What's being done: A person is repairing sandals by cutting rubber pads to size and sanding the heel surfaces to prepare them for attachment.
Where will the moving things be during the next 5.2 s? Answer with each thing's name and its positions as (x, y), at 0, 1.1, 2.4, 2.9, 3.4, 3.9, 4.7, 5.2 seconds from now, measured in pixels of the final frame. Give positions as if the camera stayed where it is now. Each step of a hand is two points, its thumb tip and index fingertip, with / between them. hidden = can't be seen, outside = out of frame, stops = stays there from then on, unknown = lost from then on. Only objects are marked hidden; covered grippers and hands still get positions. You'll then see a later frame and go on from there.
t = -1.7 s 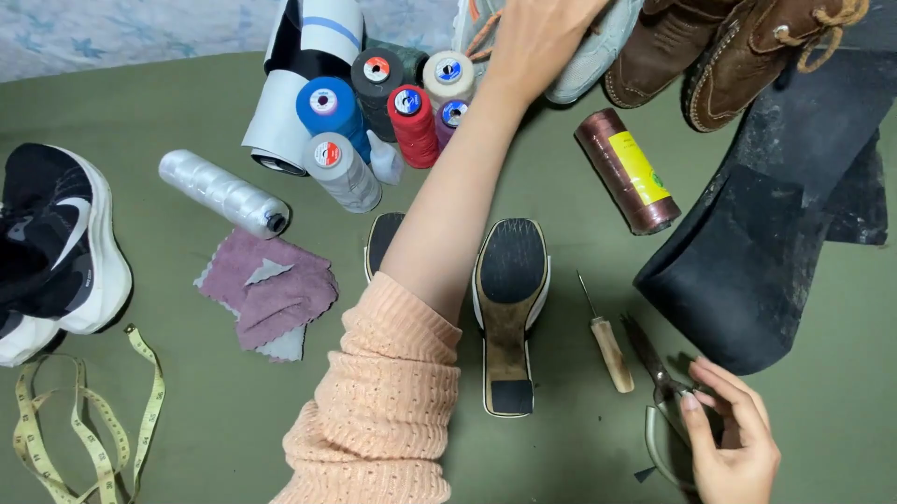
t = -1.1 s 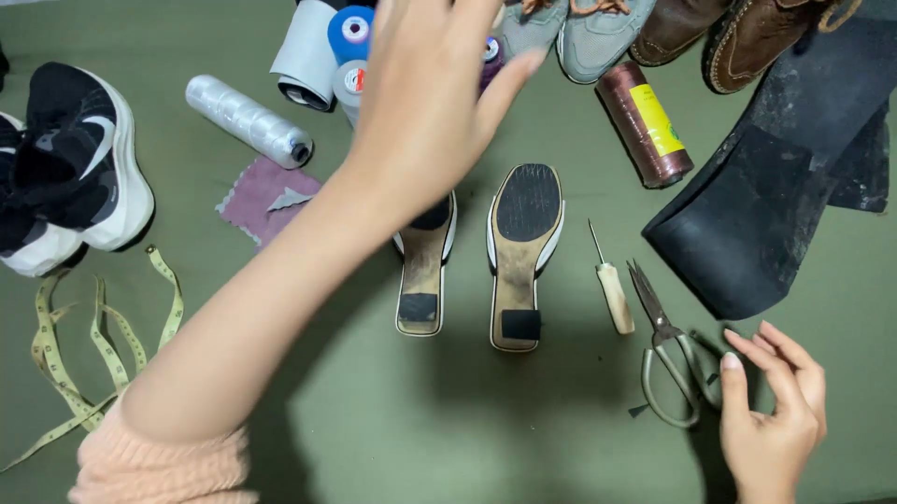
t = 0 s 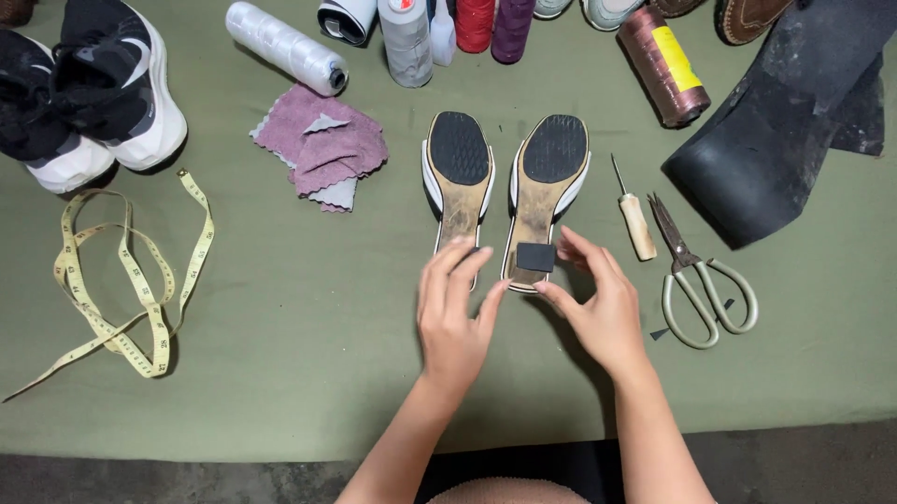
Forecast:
white heeled sandal: (542, 200) (541, 204) (546, 208) (546, 208) (548, 209) (547, 209) (553, 204) (568, 205)
small black rubber pad: (535, 256) (541, 268) (547, 267) (547, 267) (549, 267) (547, 266) (571, 266) (541, 316)
metal scissors: (687, 262) (687, 262) (669, 318) (705, 333) (602, 247) (602, 241) (604, 234) (629, 375)
left hand: (508, 273)/(479, 242) (552, 293)/(544, 239) (468, 268)/(464, 238) (480, 287)/(476, 259) (477, 291)/(480, 257) (452, 270)/(459, 242) (580, 285)/(570, 255) (554, 333)/(539, 303)
right hand: (536, 286)/(562, 230) (637, 287)/(650, 254) (698, 353)/(701, 324) (679, 382)/(680, 362) (547, 276)/(583, 268) (548, 269)/(581, 263) (566, 287)/(594, 264) (653, 422)/(566, 394)

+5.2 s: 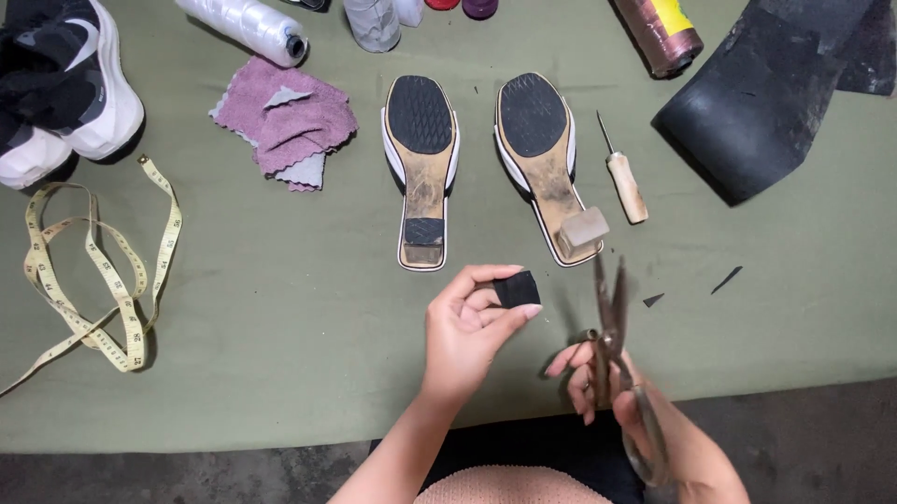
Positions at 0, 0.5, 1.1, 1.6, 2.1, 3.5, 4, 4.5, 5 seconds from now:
small black rubber pad: (516, 290) (505, 288) (502, 283) (502, 279) (509, 307) (422, 307) (419, 309) (407, 307) (502, 300)
metal scissors: (612, 347) (549, 349) (539, 338) (541, 335) (565, 308) (500, 314) (506, 304) (510, 299) (656, 291)
left hand: (532, 307)/(516, 276) (517, 306)/(506, 255) (506, 284)/(501, 268) (507, 279)/(499, 270) (506, 298)/(501, 281) (418, 312)/(407, 244) (416, 317)/(413, 250) (408, 312)/(397, 254) (503, 312)/(508, 293)
right hand: (635, 396)/(550, 370) (562, 386)/(513, 361) (551, 372)/(499, 334) (547, 377)/(514, 364) (549, 338)/(543, 360) (514, 295)/(500, 374) (494, 311)/(514, 356) (509, 320)/(550, 340) (629, 321)/(622, 312)

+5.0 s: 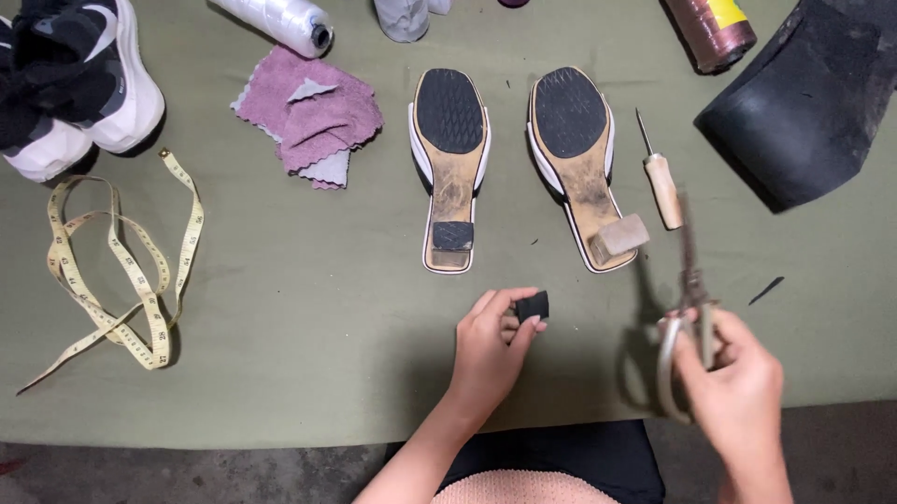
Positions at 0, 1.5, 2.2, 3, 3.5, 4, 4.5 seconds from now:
small black rubber pad: (531, 307) (539, 265) (540, 264) (541, 262) (536, 269) stops
metal scissors: (694, 301) (730, 239) stops
wooden-handled awl: (659, 171) (590, 330) (562, 330) (565, 331) (635, 304) (605, 263) (599, 265)
left hand: (531, 317)/(537, 298) (530, 276)/(530, 264) (528, 273)/(528, 263) (527, 269)/(525, 266) (526, 279)/(526, 274) (523, 285)/(524, 272) (520, 289)/(525, 271)
right hand: (663, 332)/(656, 321) (594, 364)/(616, 334) (571, 363)/(576, 328) (571, 366)/(582, 327) (662, 282)/(639, 303) (594, 221)/(587, 260) (588, 233)/(588, 270)

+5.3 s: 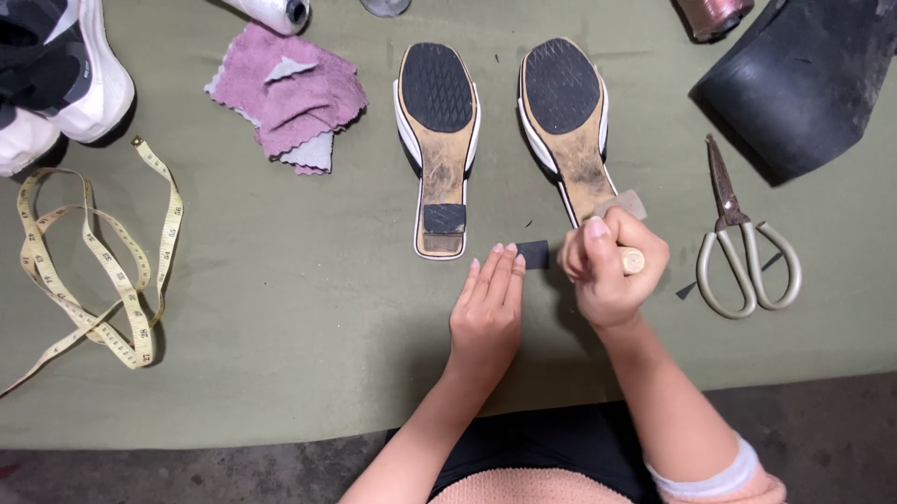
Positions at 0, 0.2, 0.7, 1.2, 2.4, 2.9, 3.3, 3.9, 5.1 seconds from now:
white heeled sandal: (440, 151) (440, 151) (440, 151) (440, 151) (402, 141) stops
small black rubber pad: (531, 255) (531, 254) (533, 256) (534, 258) (534, 261) (533, 253) (517, 176) stops
wooden-handled awl: (619, 259) (600, 243) (621, 252) (652, 261) (779, 229) (652, 201) (617, 110) (613, 120) (570, 119)
left hand: (517, 272)/(520, 256) (515, 274)/(520, 257) (517, 275)/(521, 257) (513, 273)/(519, 257) (417, 229)/(385, 184) (531, 258)/(533, 241) (515, 191)/(506, 168) (506, 182)/(509, 165) (510, 176)/(502, 162)
right hand: (585, 216)/(589, 266) (573, 200)/(573, 248) (597, 205)/(598, 255) (632, 221)/(630, 270) (730, 183)/(725, 169) (612, 174)/(601, 169) (586, 73)/(564, 103) (582, 82)/(560, 112) (580, 83)/(555, 127)

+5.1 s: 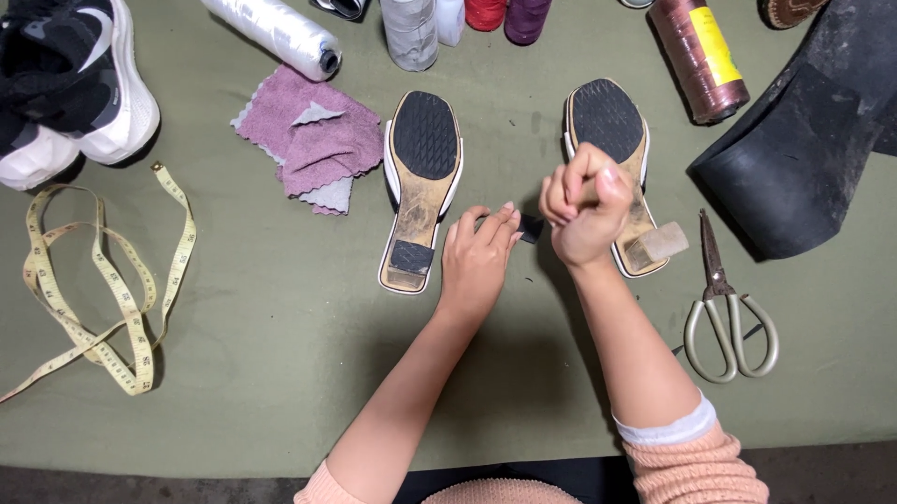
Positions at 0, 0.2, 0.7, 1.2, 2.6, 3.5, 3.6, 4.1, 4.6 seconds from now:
wooden-handled awl: (586, 195) (584, 197) (582, 198) (576, 196) (596, 219) (586, 191) (586, 190) (582, 188) (590, 191)
right hand: (598, 167)/(570, 198) (595, 169)/(570, 198) (599, 171)/(572, 198) (591, 163)/(562, 193) (617, 190)/(582, 217) (600, 159)/(571, 191) (599, 160)/(571, 191) (594, 159)/(568, 192) (600, 165)/(573, 195)

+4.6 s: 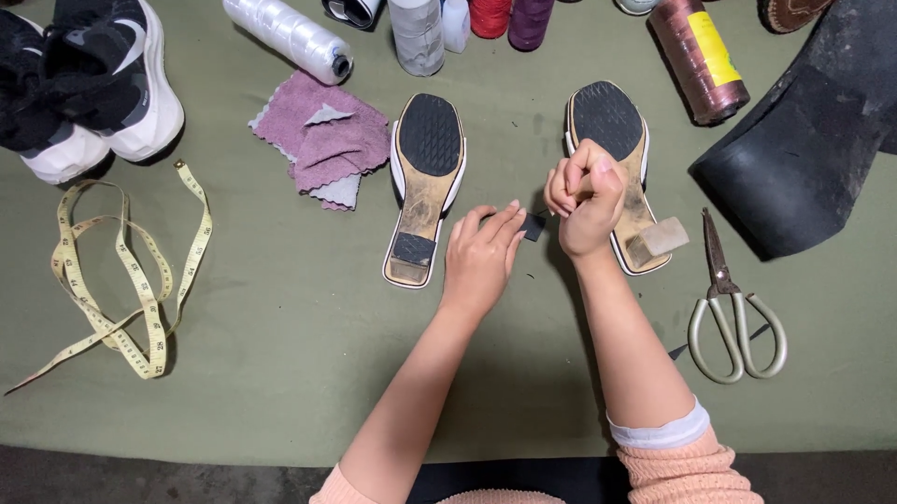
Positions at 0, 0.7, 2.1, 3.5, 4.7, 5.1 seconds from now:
wooden-handled awl: (587, 186) (619, 188) (619, 221) (615, 226) (608, 195) (606, 201)
right hand: (596, 160)/(571, 191) (600, 150)/(594, 194) (599, 174)/(595, 219) (594, 183)/(594, 227) (586, 153)/(583, 198) (582, 159)/(577, 205)

